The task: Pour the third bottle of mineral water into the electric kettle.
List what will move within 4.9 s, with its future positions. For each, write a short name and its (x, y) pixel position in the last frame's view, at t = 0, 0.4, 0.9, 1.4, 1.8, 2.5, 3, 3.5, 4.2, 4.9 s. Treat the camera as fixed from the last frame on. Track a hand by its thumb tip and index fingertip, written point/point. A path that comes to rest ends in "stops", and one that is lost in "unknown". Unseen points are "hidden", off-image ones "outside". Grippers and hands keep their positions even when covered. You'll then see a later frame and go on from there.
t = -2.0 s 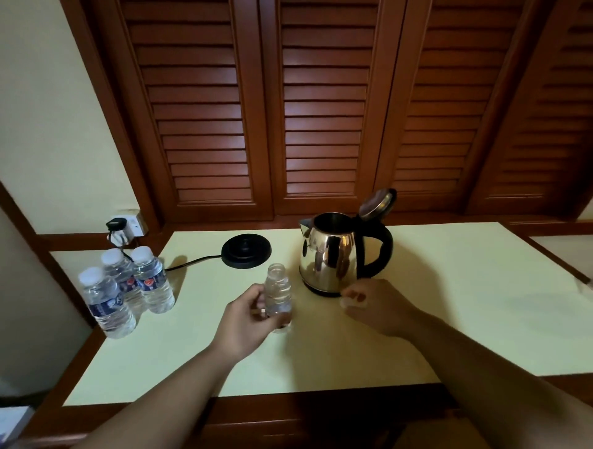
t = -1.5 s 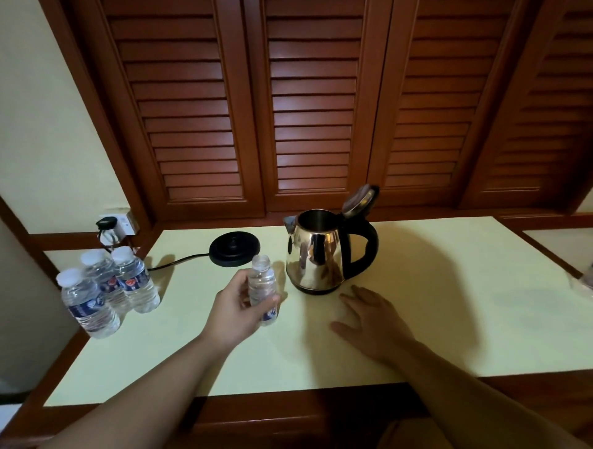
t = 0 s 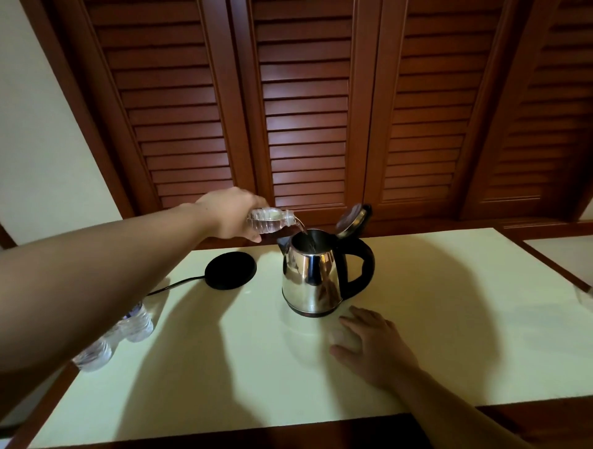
clear water bottle with low blue label: (261, 220) (265, 215) (268, 217) (267, 214) (275, 211) (280, 206) (250, 242) (262, 317) (317, 328) (435, 330)
white bottle cap: hidden hidden hidden hidden hidden hidden hidden (305, 304) (346, 327) (485, 335)
left hand: (263, 238)/(266, 208) (263, 232)/(270, 203) (267, 231)/(282, 202) (264, 230)/(282, 198) (272, 228)/(290, 199) (279, 224)/(294, 196) (261, 261)/(255, 236) (268, 342)/(269, 303) (321, 353)/(328, 305) (450, 359)/(446, 308)
right hand: (334, 346)/(339, 314) (334, 346)/(340, 314) (333, 346)/(340, 313) (333, 345)/(340, 313) (333, 345)/(340, 314) (333, 346)/(340, 313) (326, 344)/(332, 324) (302, 311)/(301, 298) (346, 314)/(354, 332) (479, 315)/(482, 341)

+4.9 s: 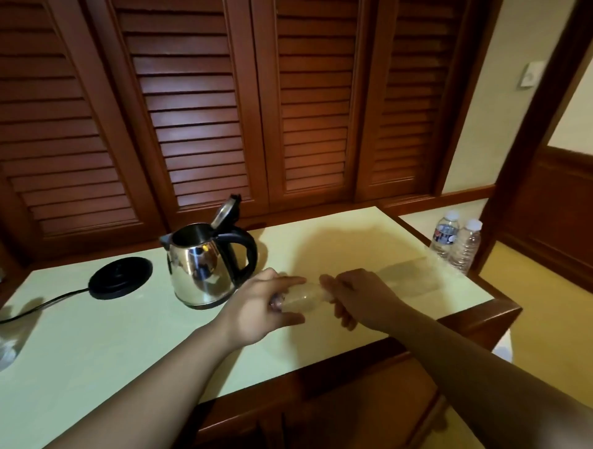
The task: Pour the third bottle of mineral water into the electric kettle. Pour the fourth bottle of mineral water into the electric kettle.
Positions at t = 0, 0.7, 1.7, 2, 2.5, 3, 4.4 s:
clear water bottle with low blue label: (299, 298) (393, 284) (487, 264) (484, 263) (484, 263) hidden hidden
white bottle cap: (329, 293) hidden (497, 236) (496, 237) (496, 237) hidden hidden
left hand: (305, 319)/(304, 277) (369, 308)/(356, 264) (348, 304)/(334, 279) (347, 304)/(333, 280) (280, 313)/(275, 289) (122, 355)/(113, 324) (60, 364)/(39, 352)
right hand: (323, 278)/(329, 299) (413, 261)/(418, 266) (493, 241)/(501, 233) (482, 243)/(505, 219) (333, 288)/(340, 258) (162, 363)/(171, 323) (154, 370)/(164, 334)

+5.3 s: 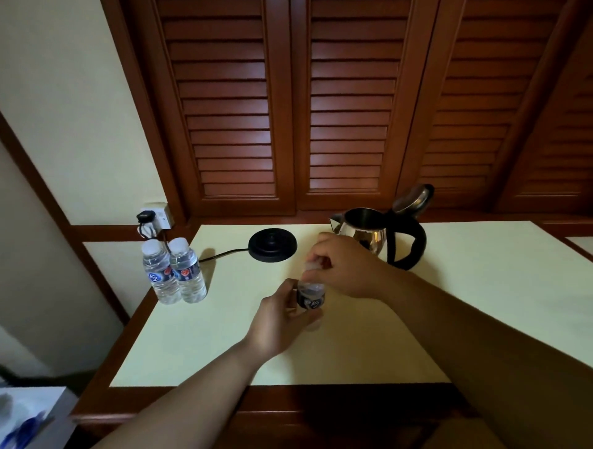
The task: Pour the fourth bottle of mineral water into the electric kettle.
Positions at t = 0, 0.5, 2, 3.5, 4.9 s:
clear water bottle with blue label: (311, 296) (309, 294) (327, 228) (333, 197) (348, 191)
left hand: (320, 312)/(308, 296) (320, 310)/(309, 292) (332, 241)/(321, 223) (323, 213)/(329, 186) (337, 207)/(353, 179)
right hand: (301, 276)/(312, 270) (299, 277)/(317, 264) (384, 312)/(393, 287) stops

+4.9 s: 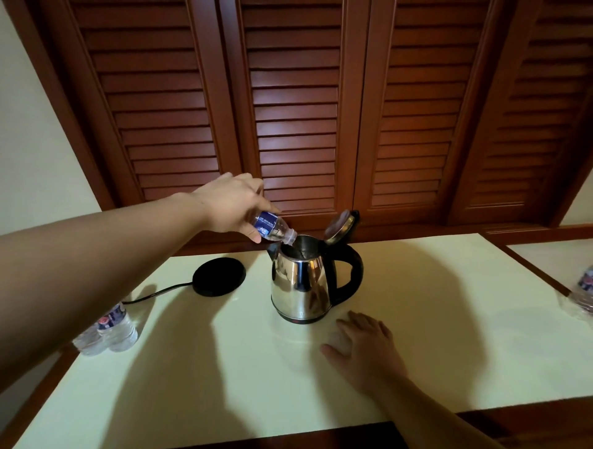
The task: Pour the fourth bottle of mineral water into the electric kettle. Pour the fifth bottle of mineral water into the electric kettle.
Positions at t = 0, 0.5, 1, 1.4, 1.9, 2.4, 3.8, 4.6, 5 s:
clear water bottle with blue label: (267, 225) (274, 217) (242, 258) (278, 305) (317, 313) (346, 317) (535, 302) (573, 289) (573, 289)
white bottle cap: hidden hidden (337, 339) (324, 294) (354, 308) (382, 313) (544, 279) (584, 262) (584, 262)
left hand: (264, 239)/(283, 209) (274, 231)/(285, 198) (249, 277)/(245, 245) (284, 324)/(284, 285) (323, 337)/(324, 294) (353, 341)/(351, 294) (550, 321)/(522, 293) (570, 323)/(527, 285) (455, 344)/(448, 323)
right hand: (325, 343)/(337, 317) (325, 343)/(337, 317) (324, 342)/(332, 340) (323, 297)/(320, 288) (357, 311)/(349, 301) (383, 317)/(383, 316) (557, 356)/(569, 341) (561, 359)/(567, 341) (487, 348)/(491, 323)

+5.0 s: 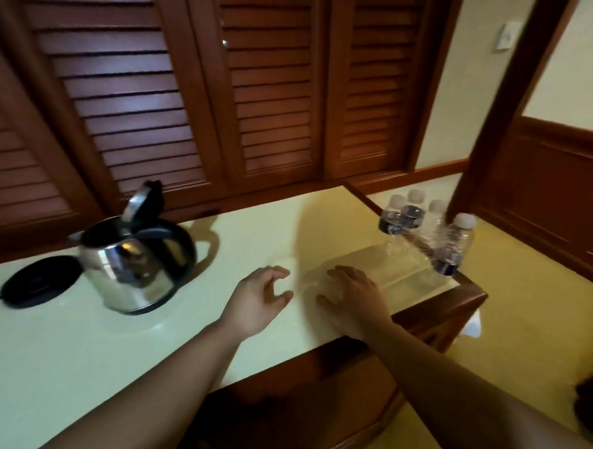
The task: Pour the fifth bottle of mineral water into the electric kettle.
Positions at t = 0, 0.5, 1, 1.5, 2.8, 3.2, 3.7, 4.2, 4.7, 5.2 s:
clear water bottle with blue and red label: outside outside outside outside (30, 370) (27, 374) (37, 372) (30, 369) (26, 358) (31, 248)
white bottle cap: outside outside outside outside outside outside outside (118, 314) hidden hidden
left hand: (292, 297)/(288, 279) (43, 382)/(43, 352) outside outside (41, 390)/(26, 364) (32, 390)/(29, 365) (43, 392)/(34, 368) (46, 391)/(31, 362) (51, 371)/(32, 348) (50, 270)/(30, 244)
right hand: (317, 295)/(328, 270) (75, 396)/(96, 348) (53, 402)/(76, 345) (54, 402)/(76, 345) outside outside outside (120, 318)/(123, 306) (162, 345)/(189, 298) (160, 345)/(191, 296)

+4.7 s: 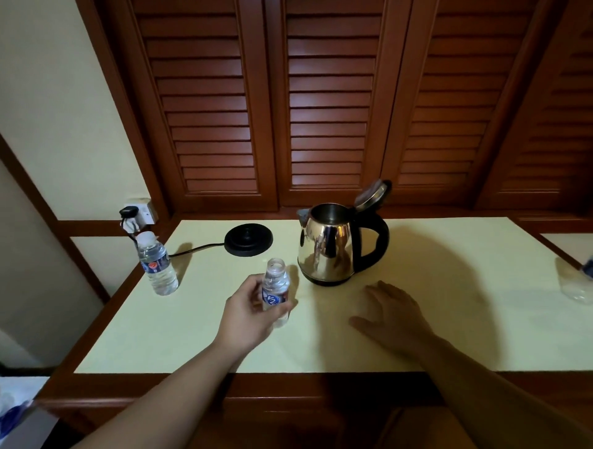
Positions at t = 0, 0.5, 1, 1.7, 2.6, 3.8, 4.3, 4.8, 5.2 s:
clear water bottle with blue and red label: (275, 292) (286, 214) (293, 198) (291, 193) (294, 187) (303, 175) (274, 226) (315, 268) (351, 269)
white bottle cap: hidden hidden hidden hidden hidden hidden hidden (350, 257) (390, 264)
left hand: (291, 307)/(279, 286) (296, 233)/(285, 211) (286, 210)/(291, 181) (286, 205)/(296, 172) (288, 198)/(302, 166) (298, 189)/(310, 155) (280, 247)/(275, 214) (320, 290)/(319, 252) (357, 289)/(361, 246)
right hand: (352, 317)/(366, 285) (352, 316)/(368, 283) (354, 314)/(368, 284) (354, 313)/(367, 284) (354, 313)/(368, 284) (353, 311)/(367, 283) (351, 309)/(364, 313) (350, 266)/(348, 251) (390, 257)/(396, 283)

